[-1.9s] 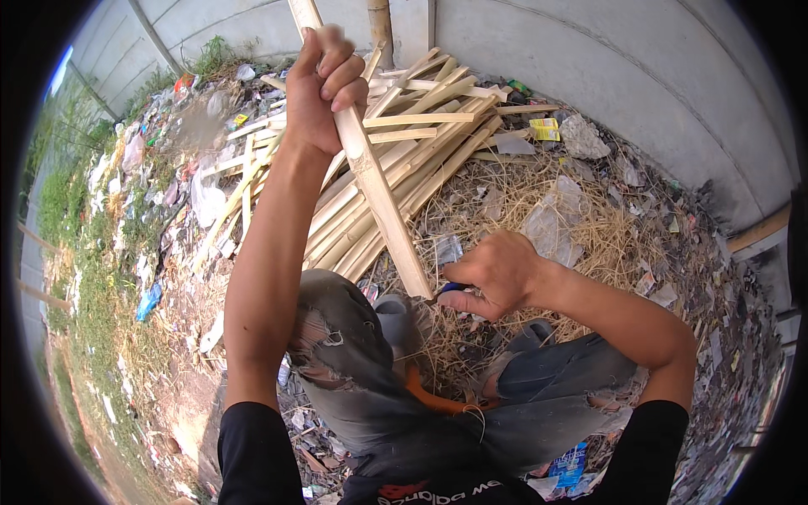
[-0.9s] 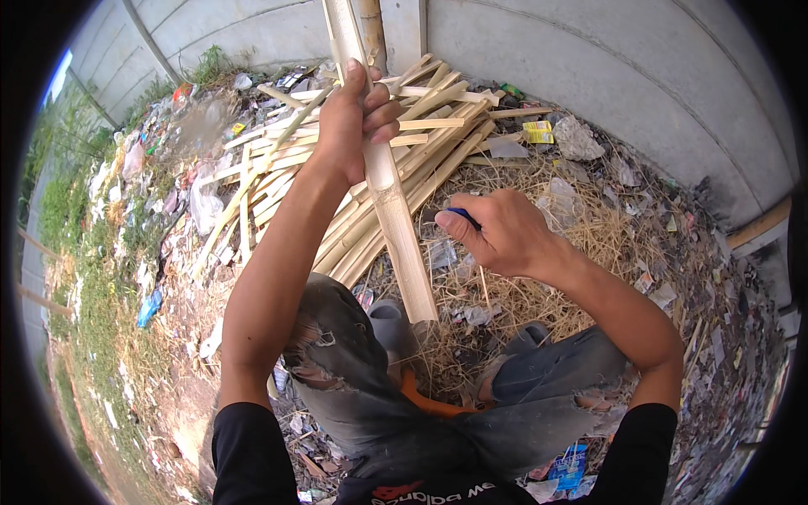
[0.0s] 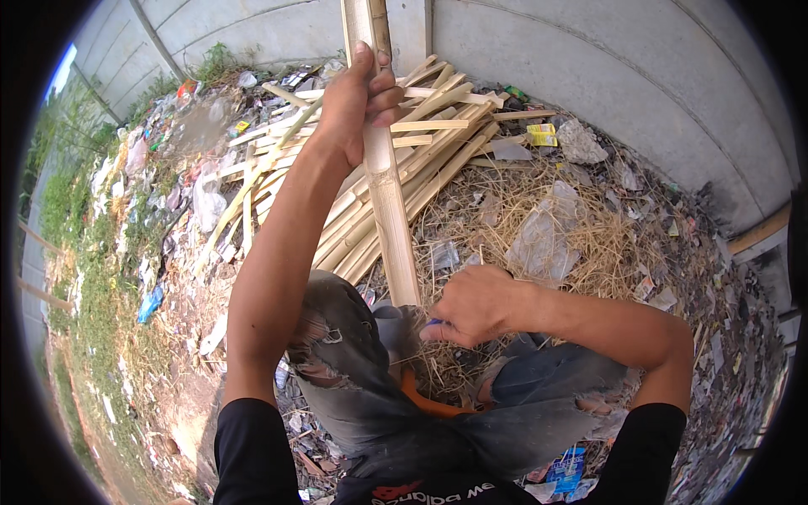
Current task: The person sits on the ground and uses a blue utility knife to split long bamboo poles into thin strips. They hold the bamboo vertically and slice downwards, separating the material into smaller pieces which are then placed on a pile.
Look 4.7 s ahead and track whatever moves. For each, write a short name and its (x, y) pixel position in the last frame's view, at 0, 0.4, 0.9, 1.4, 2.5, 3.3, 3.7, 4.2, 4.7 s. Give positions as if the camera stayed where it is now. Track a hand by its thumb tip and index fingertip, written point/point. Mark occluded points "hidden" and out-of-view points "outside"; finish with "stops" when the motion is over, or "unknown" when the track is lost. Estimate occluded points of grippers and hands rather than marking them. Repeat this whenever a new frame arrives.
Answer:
split bamboo slat: (377, 145) (360, 153) (368, 151) (333, 143) (379, 148) (401, 155) (351, 135) (383, 145) (357, 136)
blue utility knife: (438, 322) (468, 234) (435, 267) (468, 233) (433, 334) (444, 236) (463, 266) (431, 254) (444, 237)
left hand: (362, 46)/(384, 62) (339, 60)/(359, 73) (350, 54)/(373, 71) (303, 54)/(326, 65) (375, 56)/(393, 78) (400, 51)/(414, 76) (324, 38)/(345, 55) (377, 40)/(391, 62) (331, 35)/(352, 53)
right hand: (427, 334)/(456, 319) (446, 247)/(469, 245) (419, 277)/(447, 271) (448, 261)/(466, 251) (421, 345)/(453, 330) (431, 250)/(461, 256) (444, 276)/(472, 275) (417, 272)/(452, 268) (424, 247)/(454, 247)

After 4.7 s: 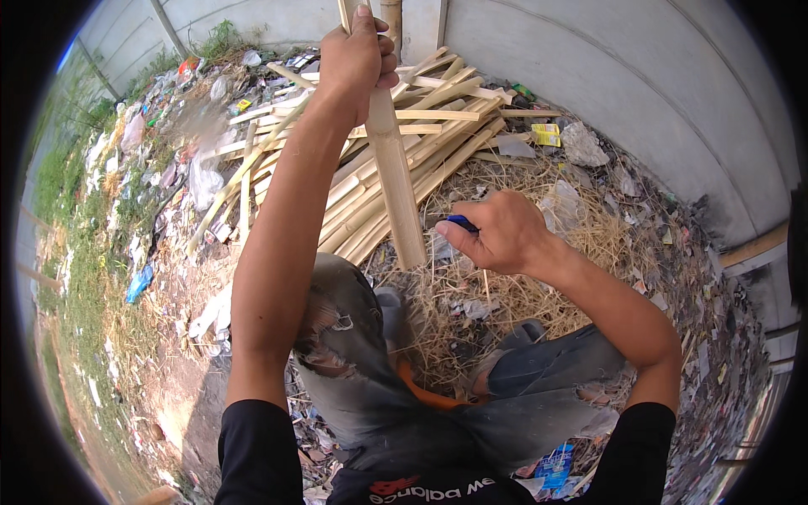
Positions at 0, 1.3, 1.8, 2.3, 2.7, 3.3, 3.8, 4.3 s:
split bamboo slat: (380, 114) (377, 108) (366, 108) (329, 118) (356, 214) (458, 293) (450, 254) (431, 269)
blue utility knife: (461, 223) (439, 241) (437, 262) (529, 171) (563, 175) (553, 169) (510, 211) (467, 236)
left hand: (366, 9)/(383, 30) (364, 6)/(380, 28) (349, 7)/(364, 26) (233, 64)/(268, 49) (265, 232)/(272, 200) (470, 314)/(458, 246) (461, 270)/(468, 251) (447, 274)/(444, 274)
right hand: (442, 232)/(468, 234) (424, 252)/(421, 233) (441, 281)/(442, 255) (515, 158)/(487, 163) (528, 162)/(544, 193) (521, 157)/(532, 189) (505, 212)/(517, 232) (456, 252)/(484, 250)

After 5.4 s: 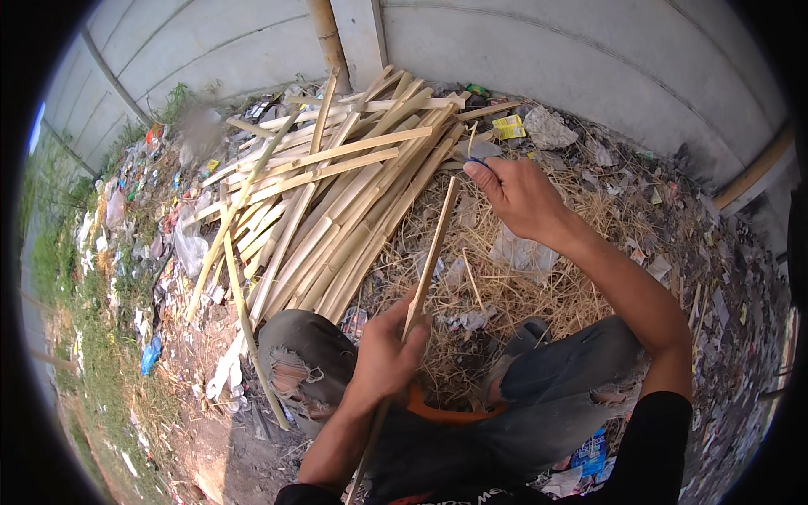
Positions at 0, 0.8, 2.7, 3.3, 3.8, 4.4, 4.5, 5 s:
blue utility knife: (477, 163) (462, 213) (447, 229) (442, 291) (455, 267) (459, 255) (461, 230) (461, 221)
left hand: (424, 318)/(420, 288) (425, 311)/(404, 281) (426, 313)/(393, 279) (441, 321)/(409, 276) (443, 324)/(404, 273) (437, 318)/(396, 273) (437, 318)/(398, 275) (426, 316)/(390, 276)
right hand: (468, 168)/(491, 189) (446, 246)/(468, 238) (437, 243)/(456, 249) (430, 307)/(462, 309) (433, 303)/(458, 282) (444, 284)/(460, 264) (451, 244)/(468, 240) (440, 245)/(462, 253)

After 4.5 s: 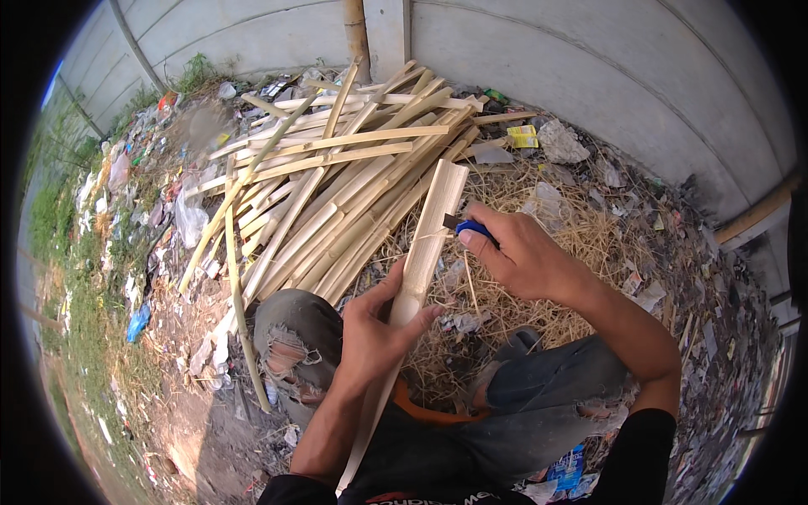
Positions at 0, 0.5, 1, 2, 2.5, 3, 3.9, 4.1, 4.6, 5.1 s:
blue utility knife: (473, 229) (473, 220) (448, 275) (461, 235) (440, 277) (444, 280) (452, 271) (444, 272) (445, 293) (466, 263)
left hand: (437, 313)/(403, 266) (426, 310)/(394, 266) (426, 308)/(396, 264) (424, 309)/(394, 265) (424, 310)/(397, 270) (425, 310)/(400, 266) (426, 309)/(401, 263) (423, 307)/(396, 261) (420, 308)/(392, 262) (429, 301)/(394, 263)
right hand: (462, 241)/(478, 239) (451, 241)/(470, 252) (430, 284)/(452, 285) (440, 274)/(458, 274) (423, 283)/(445, 300) (423, 286)/(457, 289) (431, 288)/(452, 279) (428, 286)/(449, 284) (414, 289)/(449, 319) (443, 259)/(469, 290)

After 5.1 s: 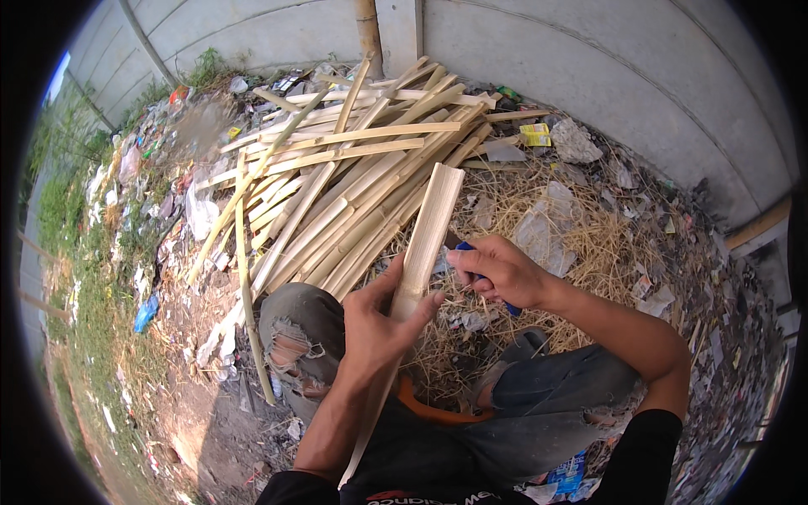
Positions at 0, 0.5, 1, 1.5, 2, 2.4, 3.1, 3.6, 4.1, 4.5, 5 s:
split bamboo slat: (404, 307) (411, 289) (409, 303) (402, 312) (399, 308) (404, 315) (404, 310) (405, 312) (404, 317) (402, 309) (415, 320)
blue utility knife: (475, 261) (460, 262) (462, 281) (472, 324) (453, 310) (474, 327) (469, 323) (449, 317) (464, 326) (436, 302) (538, 208)
left hand: (437, 299)/(402, 259) (417, 293)/(407, 256) (430, 301)/(424, 273) (437, 315)/(430, 278) (432, 302)/(423, 292) (444, 322)/(435, 288) (442, 318)/(429, 294) (447, 313)/(427, 301) (446, 323)/(432, 303) (441, 312)/(423, 311) (453, 325)/(433, 312)
right hand: (451, 257)/(476, 288) (455, 251)/(466, 290) (448, 293)/(448, 303) (442, 321)/(451, 343) (429, 315)/(436, 327) (446, 323)/(471, 343) (433, 299)/(458, 333) (432, 306)/(454, 333) (431, 310)/(464, 339) (428, 303)/(444, 327) (516, 175)/(522, 225)

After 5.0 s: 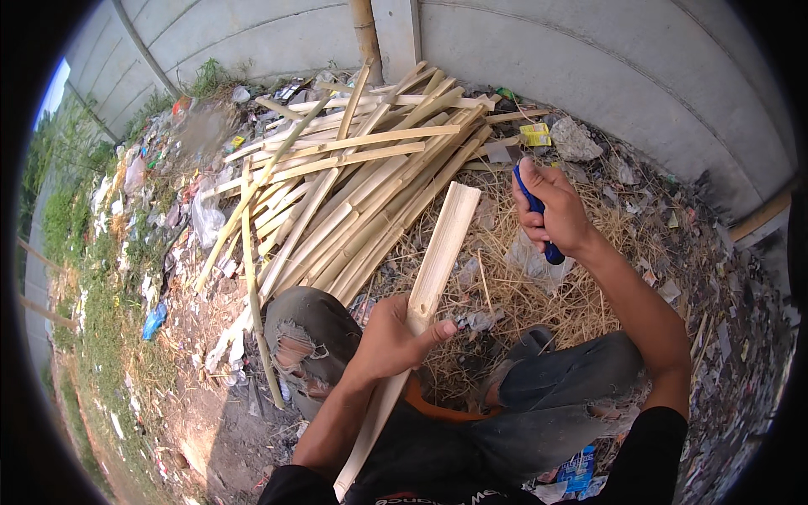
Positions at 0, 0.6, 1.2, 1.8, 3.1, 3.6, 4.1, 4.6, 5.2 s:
blue utility knife: (534, 205) (473, 245) (496, 230) (460, 312) (442, 333) (493, 256) (447, 314) (490, 264) (454, 309)
left hand: (455, 321)/(436, 310) (445, 322)/(427, 291) (437, 318)/(420, 291) (440, 320)/(425, 298) (426, 346)/(417, 338) (426, 347)/(420, 335) (426, 345)/(416, 335) (424, 345)/(413, 333) (431, 325)/(426, 310)
right hand: (511, 173)/(519, 222) (466, 228)/(492, 265) (469, 222)/(492, 262) (450, 290)/(485, 311) (426, 312)/(469, 336) (454, 250)/(491, 292) (434, 288)/(477, 318) (453, 249)/(490, 291) (440, 294)/(480, 313)

